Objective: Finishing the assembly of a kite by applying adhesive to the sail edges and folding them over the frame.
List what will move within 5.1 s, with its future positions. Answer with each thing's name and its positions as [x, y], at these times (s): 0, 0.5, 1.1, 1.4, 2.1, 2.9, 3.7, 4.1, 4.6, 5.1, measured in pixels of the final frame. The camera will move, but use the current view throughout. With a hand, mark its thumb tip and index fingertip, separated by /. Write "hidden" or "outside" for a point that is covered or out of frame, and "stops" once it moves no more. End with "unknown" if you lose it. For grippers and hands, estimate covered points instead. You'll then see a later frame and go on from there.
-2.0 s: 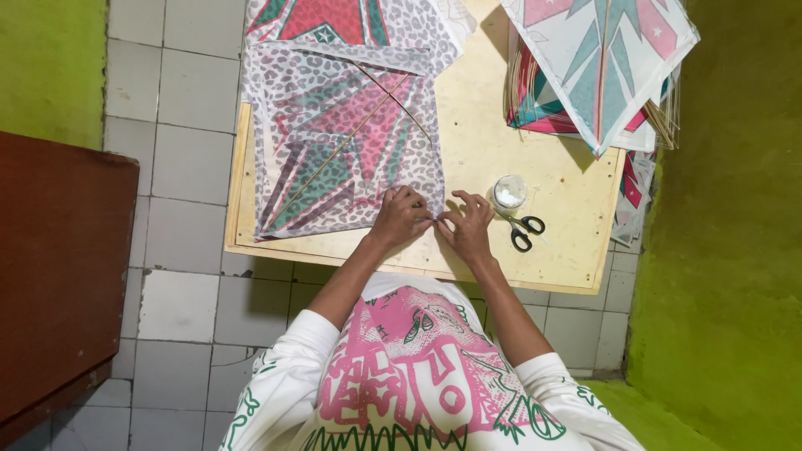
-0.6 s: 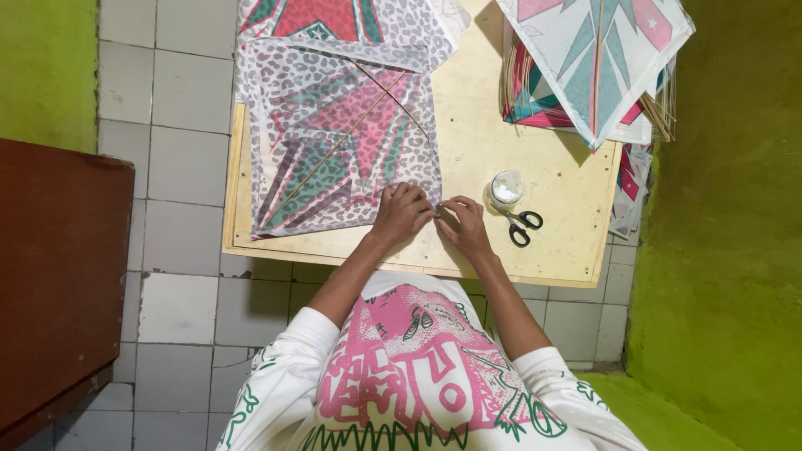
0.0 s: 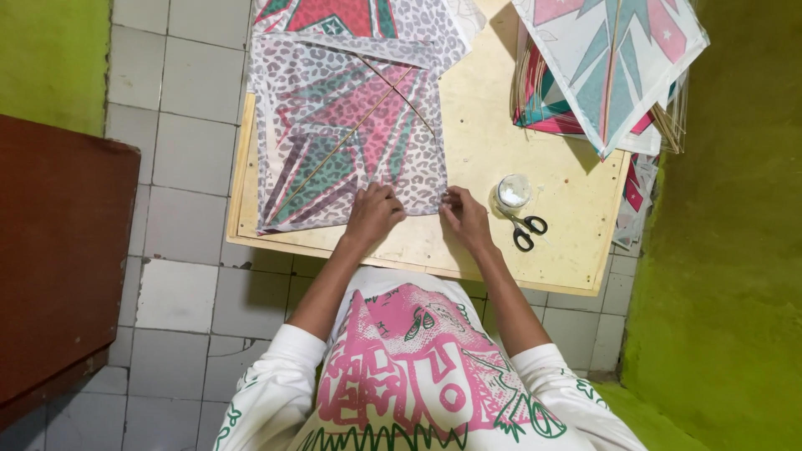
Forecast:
left hand: [402, 217]/[399, 214] [385, 199]/[384, 199] [409, 258]/[394, 216] [409, 259]/[394, 217] [344, 256]/[316, 223] [326, 249]/[310, 223] [326, 248]/[306, 224] [325, 245]/[307, 227] [272, 231]/[259, 230] [264, 236]/[255, 236]
right hand: [442, 210]/[447, 191] [445, 197]/[452, 186] [410, 238]/[429, 208] [400, 241]/[416, 208] [394, 241]/[406, 208] [421, 236]/[435, 203] [433, 222]/[451, 190] [440, 217]/[451, 196] [428, 216]/[431, 201] [441, 212]/[448, 195]

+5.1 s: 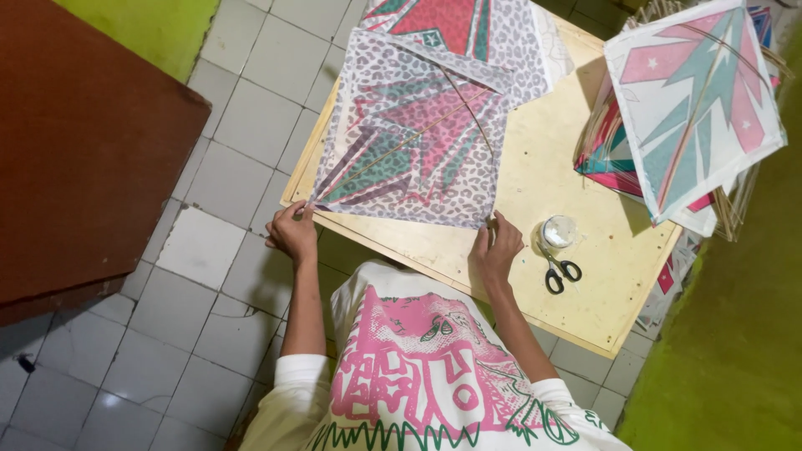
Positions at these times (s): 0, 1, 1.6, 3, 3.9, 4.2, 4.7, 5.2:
leopard-print kite with pink and green star: [412, 134] [419, 138] [433, 142] stops
left hand: [312, 209]/[305, 207] [315, 208]/[309, 204] [330, 173]/[328, 170] [452, 271]/[454, 253] stops
right hand: [484, 229]/[495, 214] [496, 213]/[507, 198] [534, 262]/[541, 269] [452, 265]/[457, 248] [459, 261]/[459, 244] [464, 260]/[467, 242] [459, 258]/[465, 239] [457, 257]/[462, 237]

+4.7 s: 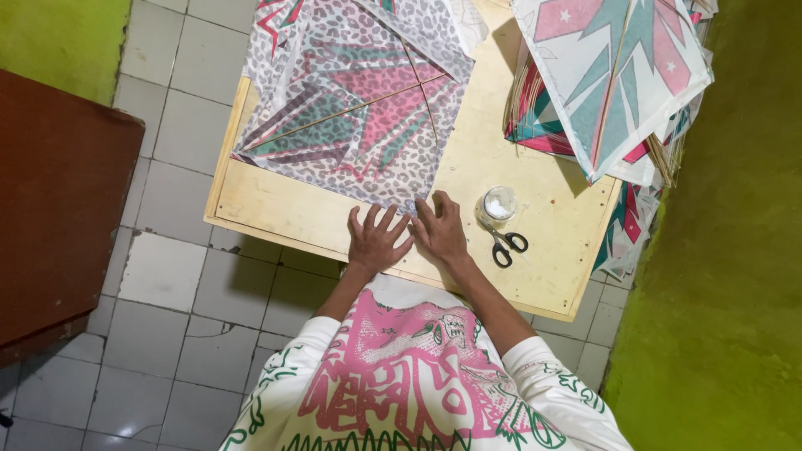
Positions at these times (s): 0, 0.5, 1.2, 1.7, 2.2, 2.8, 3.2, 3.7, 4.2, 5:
left hand: [412, 234]/[408, 217] [413, 234]/[408, 217] [411, 233]/[409, 216] [411, 234]/[408, 216] [410, 234]/[408, 215] [409, 234]/[404, 212] [410, 234]/[403, 210] [409, 234]/[402, 211] [408, 234]/[396, 205] [409, 234]/[395, 207]
right hand: [414, 219]/[416, 198] [412, 218]/[412, 198] [418, 223]/[414, 208] [415, 223]/[412, 210] [418, 220]/[414, 203] [416, 217]/[415, 197] [417, 212]/[416, 193] [423, 206]/[425, 185] [415, 218]/[410, 198] [764, 418]/[643, 345]

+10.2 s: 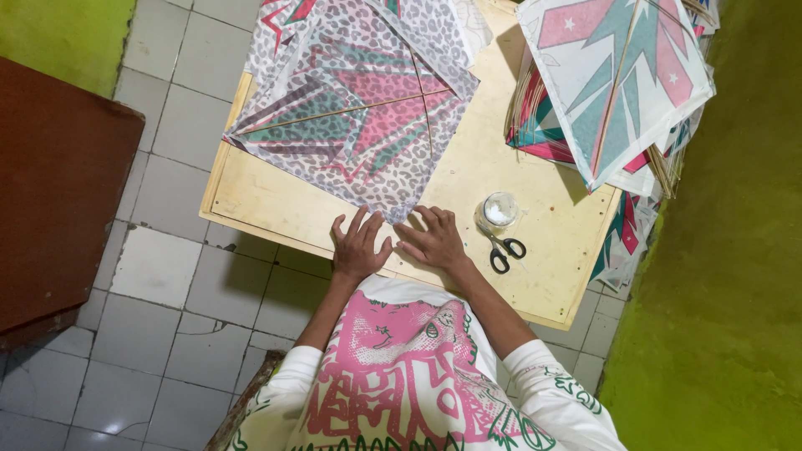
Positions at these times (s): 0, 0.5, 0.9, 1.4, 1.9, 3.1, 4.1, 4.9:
right hand: [397, 242]/[397, 222] [401, 232]/[399, 210] [402, 232]/[402, 209] [405, 224]/[408, 198] [425, 222]/[436, 195] [421, 222]/[423, 203] [410, 220]/[412, 194] [409, 225]/[408, 206]

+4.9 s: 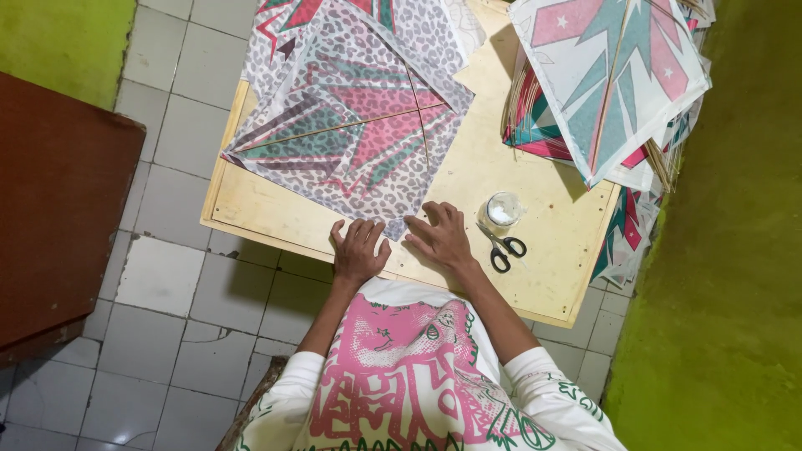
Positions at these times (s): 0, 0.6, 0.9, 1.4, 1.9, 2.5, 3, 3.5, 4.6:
left hand: [386, 240]/[384, 224] [386, 241]/[384, 225] [386, 241]/[384, 226] [387, 240]/[381, 222] [384, 234]/[376, 215] [360, 208]/[359, 189] stops
right hand: [407, 236]/[406, 216] [409, 228]/[411, 205] [414, 226]/[415, 208] [469, 213]/[485, 196] [487, 220]/[500, 216] [422, 223]/[431, 202] [410, 220]/[418, 196] [408, 228]/[411, 208] [408, 216]/[414, 196]

